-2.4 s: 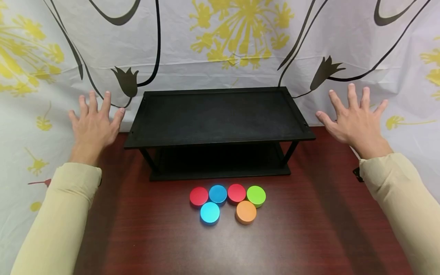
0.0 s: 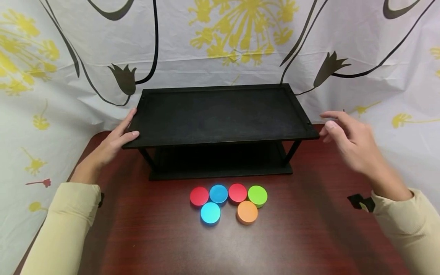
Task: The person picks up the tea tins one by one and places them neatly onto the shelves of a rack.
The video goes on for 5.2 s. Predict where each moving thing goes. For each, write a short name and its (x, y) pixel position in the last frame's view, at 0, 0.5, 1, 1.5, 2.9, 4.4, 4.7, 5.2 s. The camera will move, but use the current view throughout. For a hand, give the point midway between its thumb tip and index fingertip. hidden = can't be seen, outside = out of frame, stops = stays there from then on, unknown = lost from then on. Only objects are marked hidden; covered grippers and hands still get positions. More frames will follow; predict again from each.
green round tea tin: (258, 196) (258, 196) (258, 196) (258, 196) (258, 196) (257, 196) (258, 195) (261, 187)
right hand: (326, 120) (312, 142) (296, 154) (279, 169) (264, 192) (259, 196) (259, 196) (264, 188)

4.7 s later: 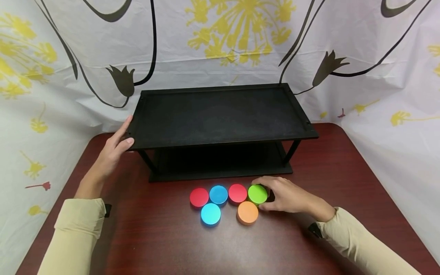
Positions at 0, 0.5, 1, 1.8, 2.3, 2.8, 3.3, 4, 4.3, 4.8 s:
green round tea tin: (258, 195) (261, 187) (264, 180) (276, 164) (292, 138) (296, 122) stops
right hand: (259, 196) (263, 188) (266, 181) (279, 164) (296, 139) (299, 122) (299, 118) stops

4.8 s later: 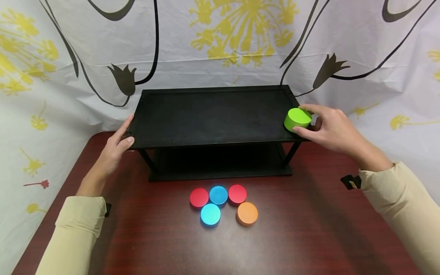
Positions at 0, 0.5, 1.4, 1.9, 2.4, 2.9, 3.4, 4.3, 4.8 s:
right hand: (300, 119) (305, 111) (291, 135) (278, 155) (268, 167) (259, 182) (252, 195) (248, 211) (248, 215)

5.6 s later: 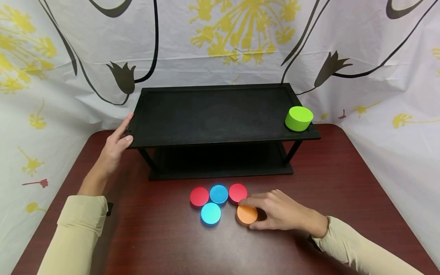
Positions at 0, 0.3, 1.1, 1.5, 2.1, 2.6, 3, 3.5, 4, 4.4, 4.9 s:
orange round tea tin: (247, 215) (247, 215) (247, 210) (249, 198) (255, 178) (260, 162) (263, 146) (265, 128) (264, 122) stops
right hand: (248, 216) (248, 216) (248, 210) (251, 197) (258, 178) (262, 162) (265, 145) (267, 126) (266, 120) stops

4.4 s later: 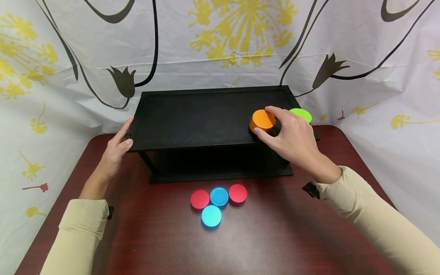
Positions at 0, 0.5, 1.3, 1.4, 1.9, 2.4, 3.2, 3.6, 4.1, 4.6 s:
right hand: (265, 120) (265, 120) (265, 121) (265, 121) (268, 117) (276, 122) (260, 158) (250, 174) (243, 186) (240, 191)

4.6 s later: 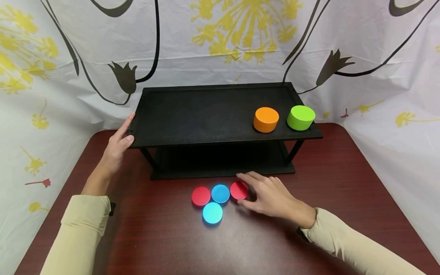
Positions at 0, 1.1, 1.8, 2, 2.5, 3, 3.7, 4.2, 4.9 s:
red round tea tin: (239, 191) (240, 191) (240, 185) (239, 180) (236, 168) (234, 155) (232, 130) (230, 123) (231, 122)
right hand: (242, 189) (241, 192) (241, 185) (240, 179) (238, 168) (236, 153) (234, 127) (233, 121) (233, 118)

